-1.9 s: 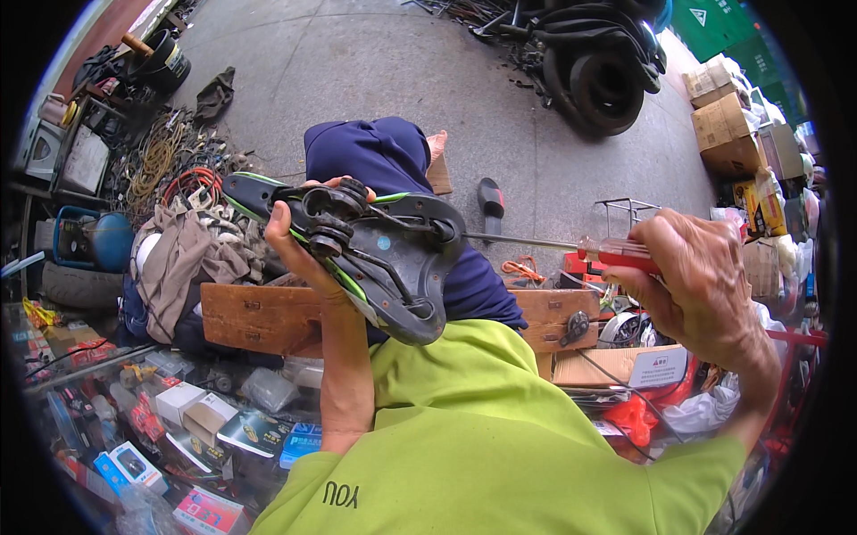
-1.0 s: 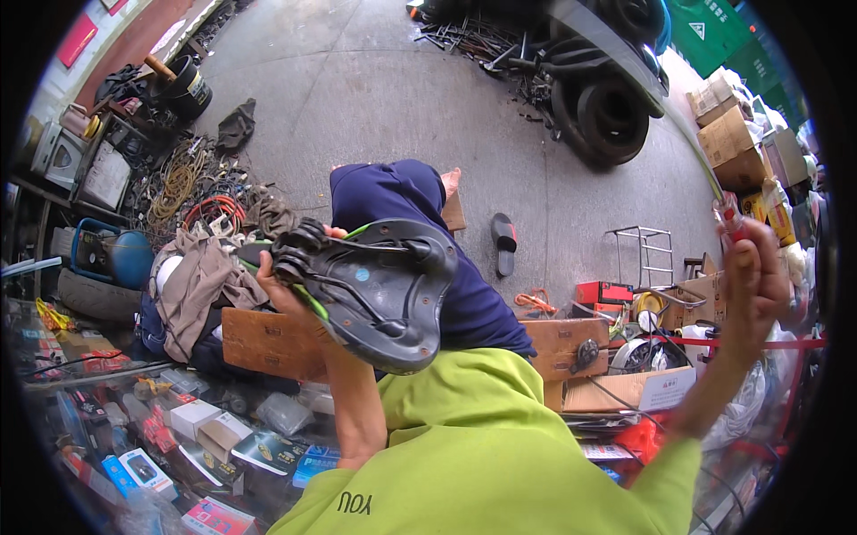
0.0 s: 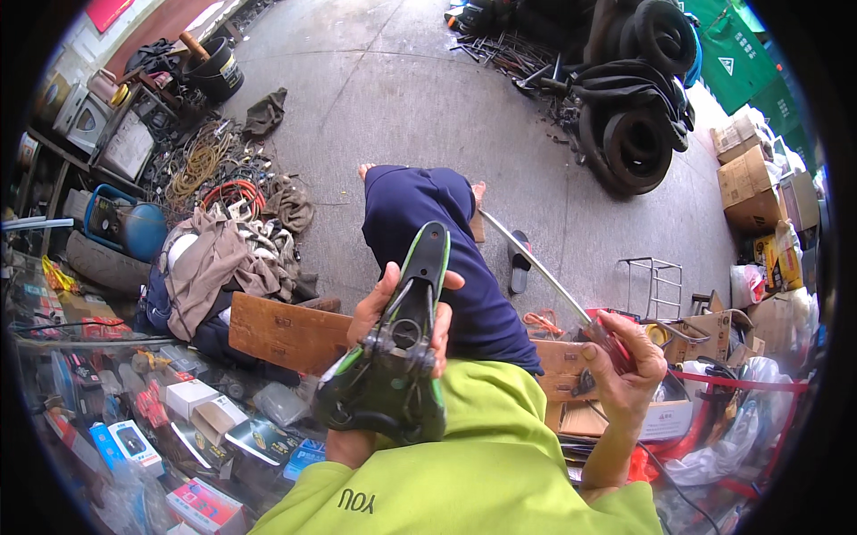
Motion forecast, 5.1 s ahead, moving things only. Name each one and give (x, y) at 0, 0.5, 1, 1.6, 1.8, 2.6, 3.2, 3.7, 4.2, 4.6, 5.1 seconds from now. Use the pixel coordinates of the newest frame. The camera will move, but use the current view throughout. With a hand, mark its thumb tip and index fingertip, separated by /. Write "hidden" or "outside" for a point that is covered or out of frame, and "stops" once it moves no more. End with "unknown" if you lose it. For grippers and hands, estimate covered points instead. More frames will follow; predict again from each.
black and green bicycle saddle: (398, 354) (383, 367) (384, 364) (402, 363) (407, 366) (406, 368) (349, 302) (437, 325) (544, 299) (422, 231) (412, 253)
long red-handled screwdriver: (569, 301) (530, 327) (534, 332) (560, 340) (566, 358) (564, 346) (638, 277) (538, 286) (622, 253) (592, 183) (514, 287)
left hand: (382, 261)/(461, 277) (386, 283)/(445, 298) (393, 283)/(446, 298) (437, 292)/(469, 305) (467, 314)/(476, 316) (468, 319)/(468, 323) (313, 213)/(342, 194) (311, 353)/(449, 261) (477, 270)/(534, 287) (350, 259)/(437, 178) (337, 278)/(443, 228)
right hand: (579, 350)/(601, 316) (555, 364)/(564, 328) (559, 368)/(565, 335) (584, 382)/(586, 350) (585, 395)/(595, 372) (585, 376)/(577, 352) (640, 341)/(640, 323) (516, 333)/(497, 328) (592, 266)/(605, 236) (560, 253)/(571, 237) (515, 347)/(524, 335)

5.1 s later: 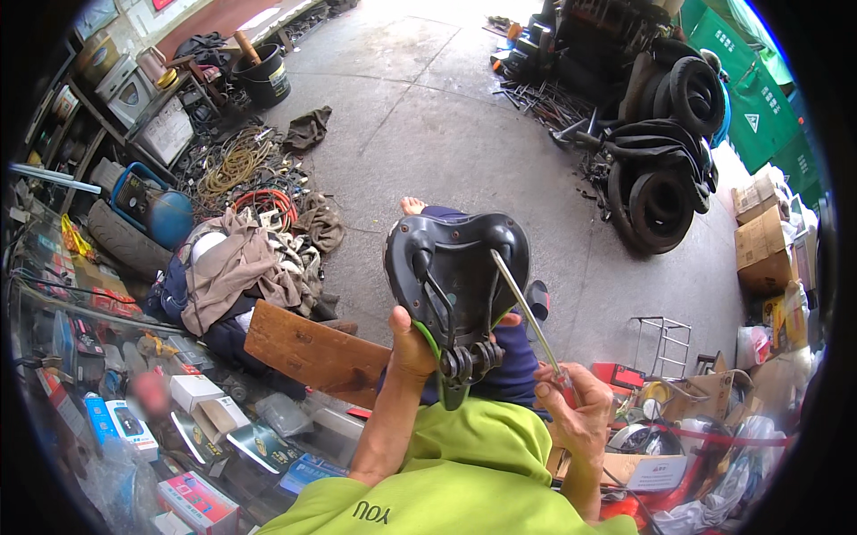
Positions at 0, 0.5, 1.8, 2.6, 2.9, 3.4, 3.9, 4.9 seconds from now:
black and green bicycle saddle: (455, 294) (461, 337) (452, 332) (414, 323) (409, 330) (436, 342) stops
long red-handled screwdriver: (540, 334) (527, 350) (502, 398) (480, 419) (520, 368) (526, 373) stops
left hand: (386, 308)/(482, 274) (399, 336)/(481, 336) (450, 374)/(460, 332) (414, 366)/(436, 324) (392, 366)/(432, 333) (442, 387)/(449, 341) (447, 383)/(455, 345) (445, 379)/(456, 351)
right hand: (534, 389)/(543, 379) (535, 400)/(551, 372) (534, 433)/(539, 404) (516, 449)/(513, 420) (549, 418)/(558, 386) (548, 411)/(556, 380) stops

